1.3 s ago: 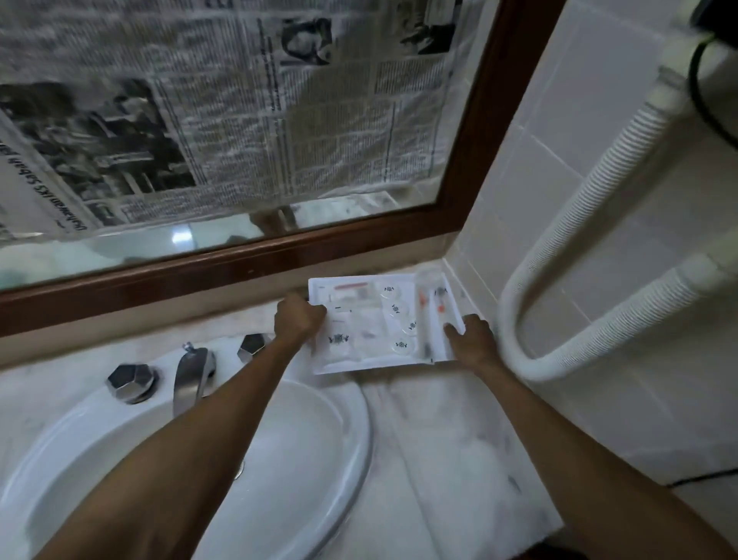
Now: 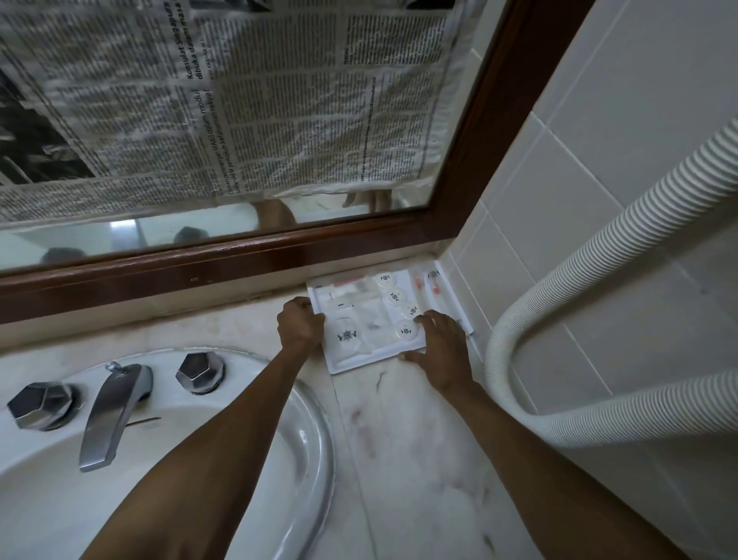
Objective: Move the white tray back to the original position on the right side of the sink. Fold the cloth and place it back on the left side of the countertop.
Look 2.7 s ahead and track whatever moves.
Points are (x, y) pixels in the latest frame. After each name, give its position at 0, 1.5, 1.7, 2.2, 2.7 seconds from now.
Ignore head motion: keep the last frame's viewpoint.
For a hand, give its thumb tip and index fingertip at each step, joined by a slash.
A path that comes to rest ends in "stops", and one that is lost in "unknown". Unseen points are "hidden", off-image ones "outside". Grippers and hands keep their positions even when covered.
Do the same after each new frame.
white tray with toiletries: (387, 312) (86, 477) hidden hidden hidden
left hand: (321, 317)/(314, 307) outside outside outside outside
right hand: (400, 361)/(417, 326) outside outside outside outside

